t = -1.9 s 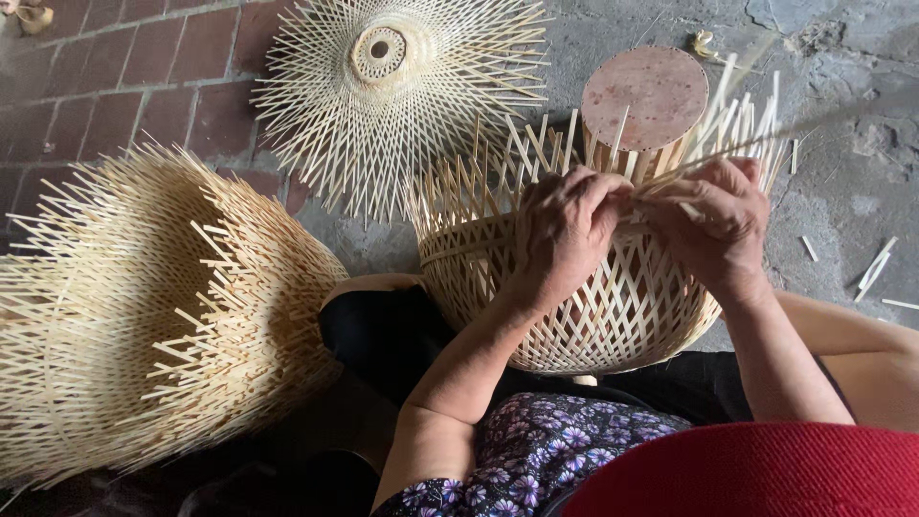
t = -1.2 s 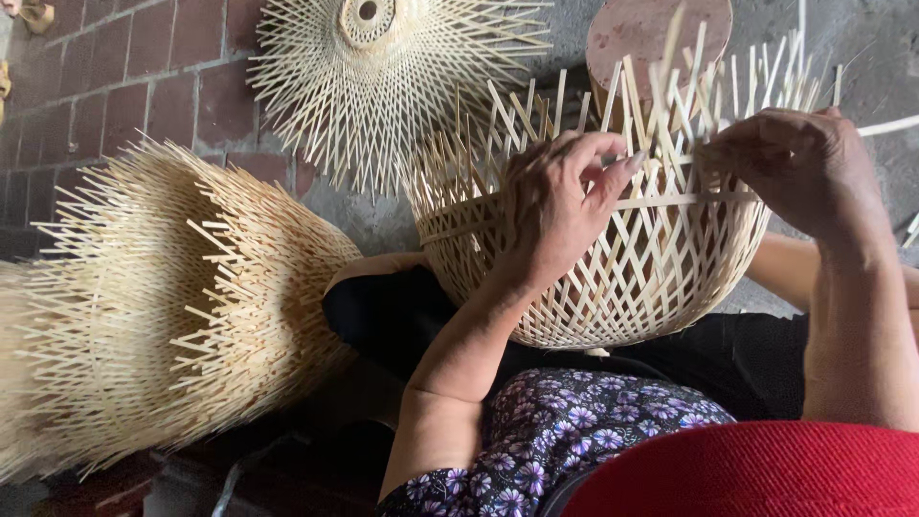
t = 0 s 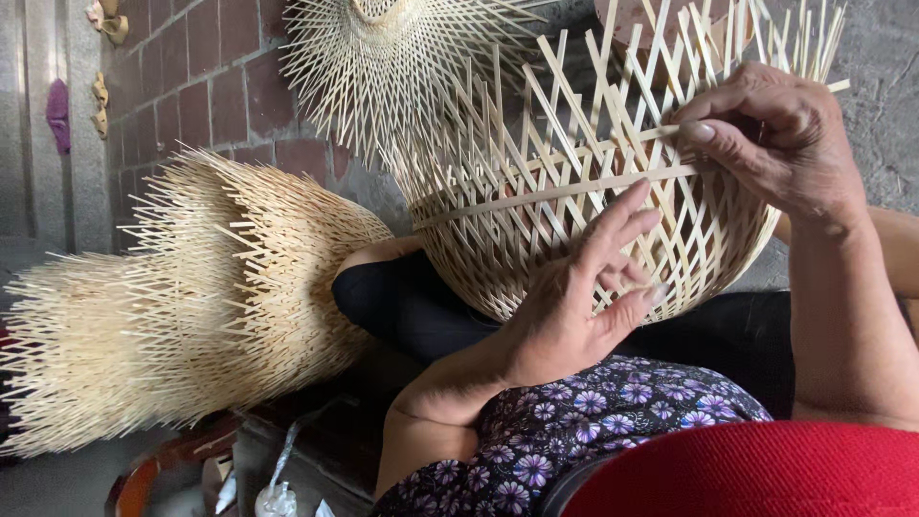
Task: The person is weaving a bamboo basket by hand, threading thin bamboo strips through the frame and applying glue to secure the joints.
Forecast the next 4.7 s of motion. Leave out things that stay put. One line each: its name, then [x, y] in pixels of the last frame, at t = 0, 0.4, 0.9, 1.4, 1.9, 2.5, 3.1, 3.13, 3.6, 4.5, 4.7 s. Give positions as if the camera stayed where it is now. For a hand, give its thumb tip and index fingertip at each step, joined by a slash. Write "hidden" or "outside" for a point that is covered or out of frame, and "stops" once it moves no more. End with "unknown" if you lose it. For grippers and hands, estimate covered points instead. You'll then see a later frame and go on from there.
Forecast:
open-lattice bamboo basket: [596, 187] [581, 192] [577, 201] [568, 210] [549, 201] [556, 216] [569, 229] [567, 219] [555, 235] [557, 229] [552, 219]
long thin bamboo strip: [675, 129] [668, 129] [672, 113] [673, 113] [674, 76] [673, 102] [682, 120] [675, 110] [684, 103] [744, 102] [746, 97]
left hand: [658, 289]/[631, 188] [664, 316]/[623, 198] [537, 138]/[523, 116] [552, 133]/[536, 119] [565, 109]/[548, 86] [591, 109]/[580, 99] [608, 121]/[603, 78] [612, 121]/[607, 72] [633, 117]/[614, 84] [585, 186]/[564, 154] [583, 184]/[561, 152]
right hand: [696, 137]/[688, 134] [683, 131]/[681, 128] [671, 120]/[679, 126] [673, 126]/[675, 130] [671, 117]/[674, 114] [657, 130]/[662, 125] [668, 141]/[669, 136] [669, 138]/[670, 133] [664, 149]/[663, 144] [779, 152]/[807, 74] [775, 137]/[811, 48]

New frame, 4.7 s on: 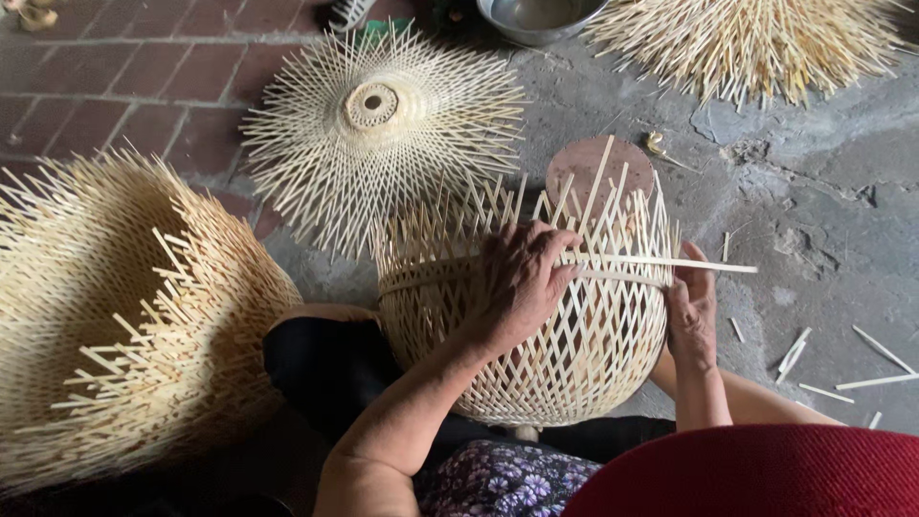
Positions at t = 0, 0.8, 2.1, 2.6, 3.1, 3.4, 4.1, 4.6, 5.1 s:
open-lattice bamboo basket: [524, 304] [535, 306] [543, 328] [548, 309] [543, 309] [545, 312] [548, 323] [538, 307] [552, 312]
long thin bamboo strip: [653, 261] [650, 260] [661, 278] [656, 268] [685, 274] [679, 279] [708, 281] [675, 248] [636, 292]
left hand: [579, 272]/[574, 243] [534, 259]/[520, 227] [405, 280]/[416, 277] [544, 289]/[530, 242] [555, 287]/[557, 260] [557, 290]/[558, 264] [561, 292]/[554, 271] [554, 270]/[552, 259] [549, 281]/[545, 253]
right hand: [680, 285]/[689, 245] [696, 299]/[685, 249] [680, 289]/[694, 266] [695, 283]/[709, 254] [649, 274]/[651, 248] [600, 281]/[604, 247] [584, 286]/[587, 264] [587, 275]/[593, 268] [636, 273]/[647, 274]

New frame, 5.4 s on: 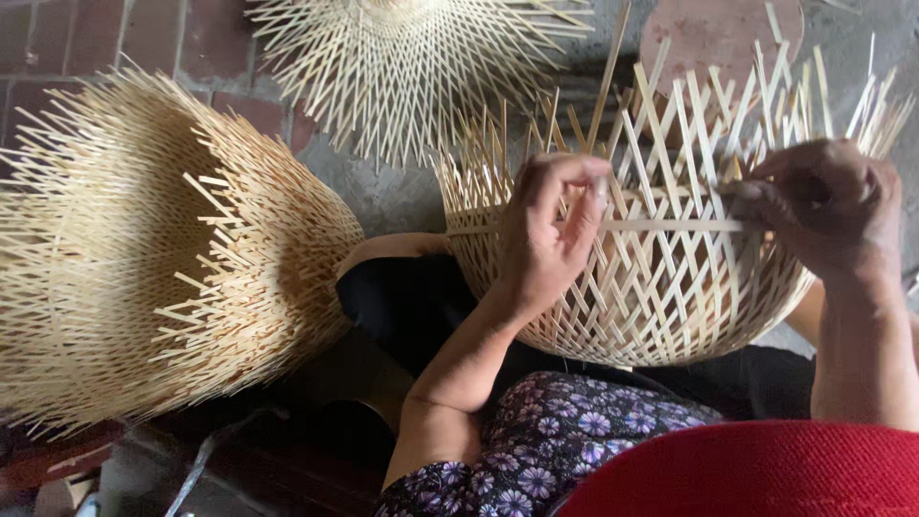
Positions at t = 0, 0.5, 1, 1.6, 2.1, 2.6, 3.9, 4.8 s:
open-lattice bamboo basket: [639, 241] [615, 267] [634, 270] [659, 251] [654, 249] [646, 257] [595, 243] [603, 246]
long thin bamboo strip: [718, 190] [685, 176] [701, 160] [678, 158] [673, 163] [669, 164] [714, 131] [727, 146]
left hand: [609, 191]/[604, 168] [643, 164]/[640, 133] [652, 170]/[635, 170] [645, 163]/[636, 95] [662, 155]/[633, 87] [664, 163]/[647, 159] [646, 141]/[608, 66] [645, 210]/[628, 174]
right hand: [751, 185]/[769, 175] [799, 161]/[754, 169] [742, 192]/[743, 177] [732, 190]/[736, 169] [739, 186]/[743, 173] [727, 187]/[730, 171] [721, 154]/[723, 144] [720, 174]/[737, 147]

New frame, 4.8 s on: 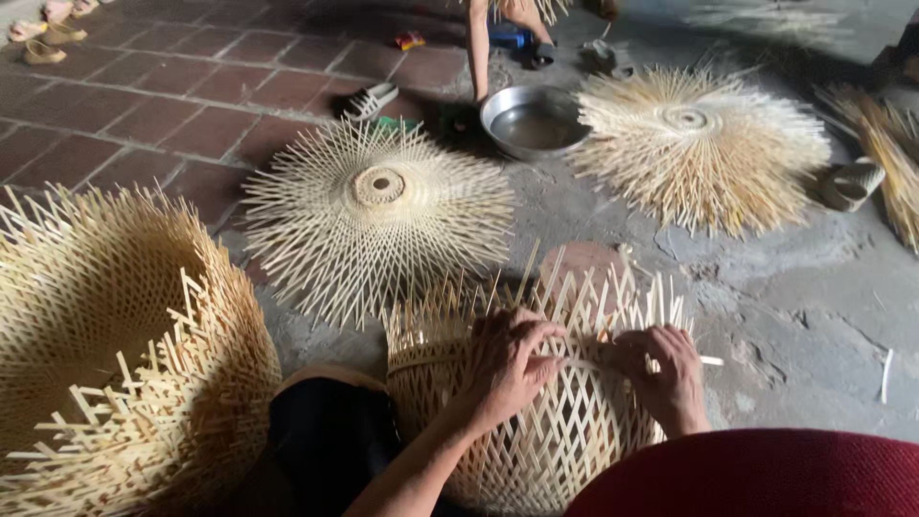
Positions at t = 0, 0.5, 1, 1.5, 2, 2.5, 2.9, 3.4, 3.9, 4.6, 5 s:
open-lattice bamboo basket: [534, 395] [532, 391] [548, 373] [536, 374] [547, 377] [539, 378] [540, 375] [535, 375] [537, 372] stops
long thin bamboo strip: [610, 348] [600, 333] [622, 341] [609, 324] [617, 327] [608, 326] [599, 325] [599, 327] [605, 325] [610, 327] [633, 328]
left hand: [569, 364]/[560, 333] [563, 351]/[555, 326] [585, 345]/[584, 330] [577, 336]/[573, 322] [573, 334]/[576, 318] [561, 337]/[560, 322] stops
right hand: [612, 355]/[621, 337] [624, 358]/[624, 325] [648, 353]/[658, 340] [642, 351]/[643, 330] [644, 351]/[648, 325] [633, 348]/[633, 325] [630, 345]/[630, 325] [628, 353]/[629, 328] [628, 352]/[633, 324] [624, 354]/[635, 327] [666, 364]/[684, 356]

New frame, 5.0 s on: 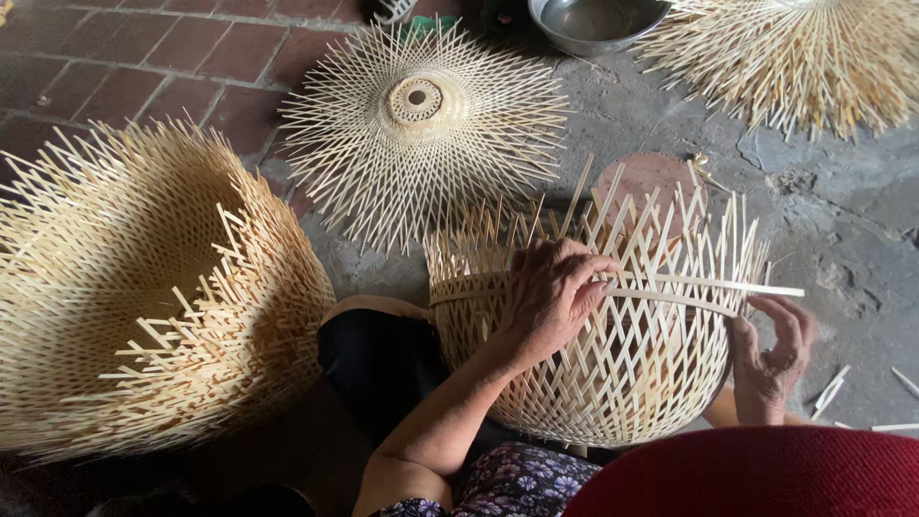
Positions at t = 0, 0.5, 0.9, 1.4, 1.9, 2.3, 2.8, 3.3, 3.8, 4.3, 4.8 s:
open-lattice bamboo basket: [586, 325] [582, 327] [578, 327] [569, 346] [571, 341] [565, 349] [588, 337] [581, 342] [589, 305] [587, 334] [568, 297]
long thin bamboo strip: [696, 281] [697, 282] [692, 282] [696, 297] [681, 298] [676, 304] [679, 301] [660, 298] [705, 272] [709, 305] [682, 282]
left hand: [611, 293]/[610, 270] [609, 293]/[609, 268] [603, 292]/[602, 269] [602, 305]/[602, 283] [567, 301]/[566, 283] [567, 314]/[565, 285] [573, 314]/[569, 285] [572, 303]/[561, 276] [599, 290]/[602, 253] [623, 306]/[620, 286] [620, 293]/[620, 271]
right hand: [732, 318]/[755, 308] [739, 319]/[758, 281] [739, 318]/[765, 293] [687, 323]/[658, 317] [708, 336]/[683, 326] [727, 345]/[696, 330] [743, 355]/[759, 314] [710, 338]/[738, 285] [699, 298]/[717, 278] [645, 311]/[651, 269] [646, 274]/[647, 262]

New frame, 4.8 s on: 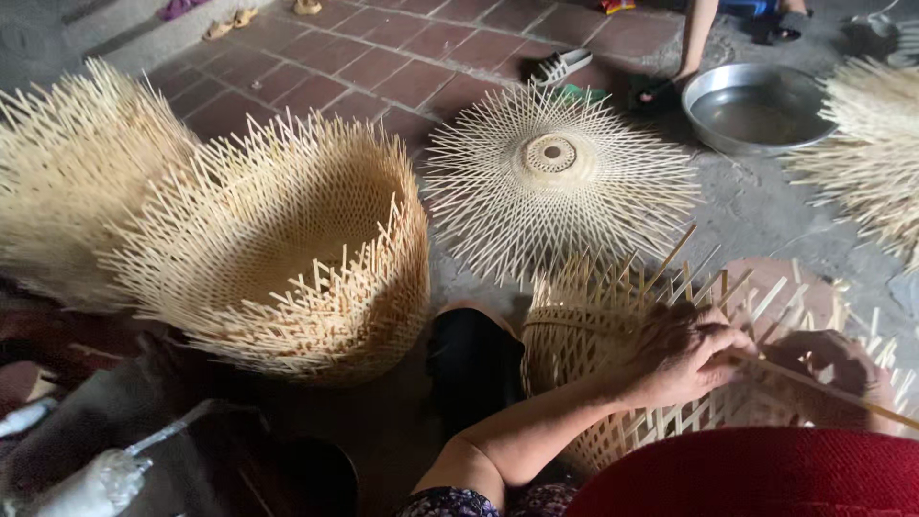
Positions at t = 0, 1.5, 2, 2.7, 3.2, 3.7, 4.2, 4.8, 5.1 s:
open-lattice bamboo basket: [675, 366] [691, 389] [679, 384] [689, 375] [690, 380] [691, 372] [681, 377] stops
long thin bamboo strip: [826, 388] [819, 366] [772, 352] [756, 357] [757, 356] [748, 347] [739, 350] [756, 350] [757, 347]
left hand: [742, 379]/[747, 355] [744, 351]/[737, 345] [746, 335]/[729, 333] [711, 333]/[717, 308] [751, 339]/[730, 331] [700, 306]/[698, 296] [680, 313]/[676, 293] [697, 318]/[702, 292] [710, 306]/[710, 281]

